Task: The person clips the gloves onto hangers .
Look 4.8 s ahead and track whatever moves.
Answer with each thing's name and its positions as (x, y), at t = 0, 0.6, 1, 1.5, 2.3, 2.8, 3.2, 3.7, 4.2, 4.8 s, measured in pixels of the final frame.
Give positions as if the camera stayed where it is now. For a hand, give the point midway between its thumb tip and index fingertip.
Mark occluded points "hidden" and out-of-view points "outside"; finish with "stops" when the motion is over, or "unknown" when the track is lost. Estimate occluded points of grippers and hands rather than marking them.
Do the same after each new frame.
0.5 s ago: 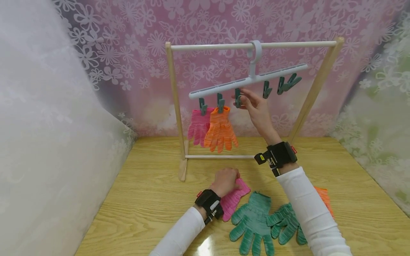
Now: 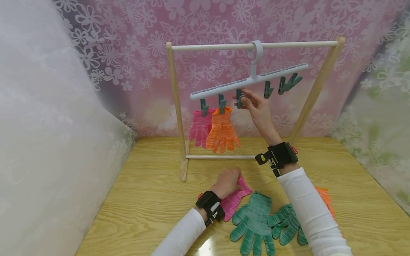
pink knit glove: (234, 198) (236, 194) (236, 188) (237, 177) (239, 161) (238, 139) (238, 133) (237, 132) stops
left hand: (245, 185) (248, 175) (247, 166) (245, 155) (243, 142) (237, 121) (236, 115) (235, 112) (234, 108) (233, 107)

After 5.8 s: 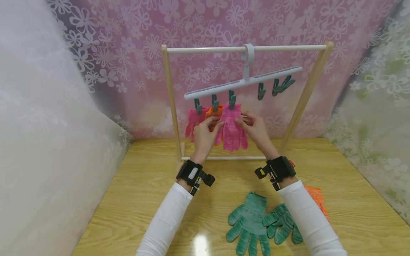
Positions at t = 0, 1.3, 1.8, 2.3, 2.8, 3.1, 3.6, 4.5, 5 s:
pink knit glove: (233, 128) (238, 111) stops
green knit glove: (250, 222) (250, 222) (250, 222) (250, 222) (251, 222) (253, 222) (251, 210) (250, 200) (250, 201)
left hand: (226, 121) (228, 118) (261, 102) (266, 91) (269, 87) (270, 86) (270, 89) (267, 92) (267, 92)
right hand: (239, 116) (249, 146) (254, 159) (262, 178) (257, 208) (257, 208) (254, 197) (256, 175) (255, 182)

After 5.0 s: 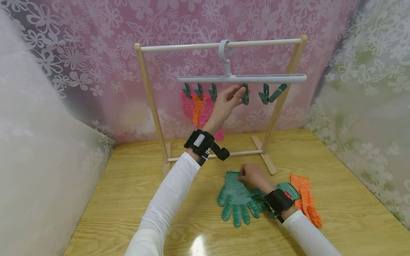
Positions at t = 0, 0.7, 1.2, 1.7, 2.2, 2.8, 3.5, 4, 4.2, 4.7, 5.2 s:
green knit glove: (237, 196) (236, 181) (236, 169) (240, 151) (241, 137) (241, 130) (242, 130) (241, 128) (241, 127) stops
right hand: (242, 178) (238, 159) (242, 148) (246, 132) (249, 118) (250, 110) (250, 107) (251, 103) (250, 103) (250, 122) (250, 129)

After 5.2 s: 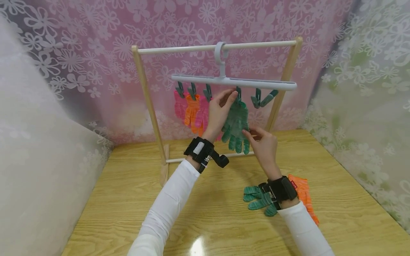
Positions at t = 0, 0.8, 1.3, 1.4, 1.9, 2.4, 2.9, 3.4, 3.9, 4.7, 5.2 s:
green knit glove: (263, 200) (263, 200) (263, 200) (263, 200) (263, 200) (263, 200) (266, 196) (253, 195) (237, 198) stops
left hand: (239, 92) (229, 95) (249, 94) (253, 95) (258, 99) (257, 99) stops
right hand: (247, 130) (244, 137) (242, 144) (243, 147) (248, 154) (262, 177) (263, 191) (248, 192) (233, 196) (243, 182) (238, 177)

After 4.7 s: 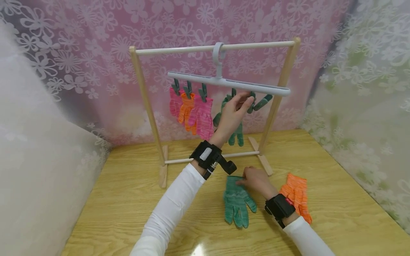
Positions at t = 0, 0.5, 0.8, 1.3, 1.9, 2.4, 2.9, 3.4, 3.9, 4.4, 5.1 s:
green knit glove: (238, 201) (237, 199) (237, 194) (237, 186) (240, 162) (242, 145) (242, 138) (241, 137) (240, 134) (241, 131) (251, 135)
right hand: (243, 183) (237, 178) (238, 170) (239, 164) (244, 146) (250, 127) (253, 118) (252, 118) (252, 116) (254, 116) (260, 105)

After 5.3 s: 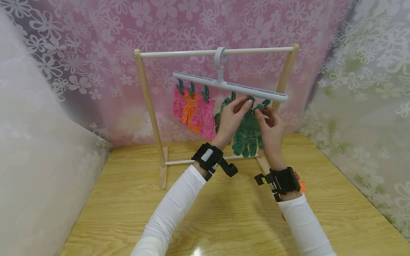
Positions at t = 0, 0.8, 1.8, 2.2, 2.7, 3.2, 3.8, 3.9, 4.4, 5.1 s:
orange knit glove: (302, 189) (302, 189) (302, 189) (302, 189) (302, 189) (292, 200) (292, 200) (292, 200) (289, 206) (269, 209)
left hand: (252, 100) (252, 100) (260, 106) (271, 106) (271, 110) (271, 110) (270, 107) stops
right hand: (261, 108) (270, 114) (272, 119) (272, 120) (285, 141) (290, 184) (288, 190) (288, 190) (284, 194) (261, 200)

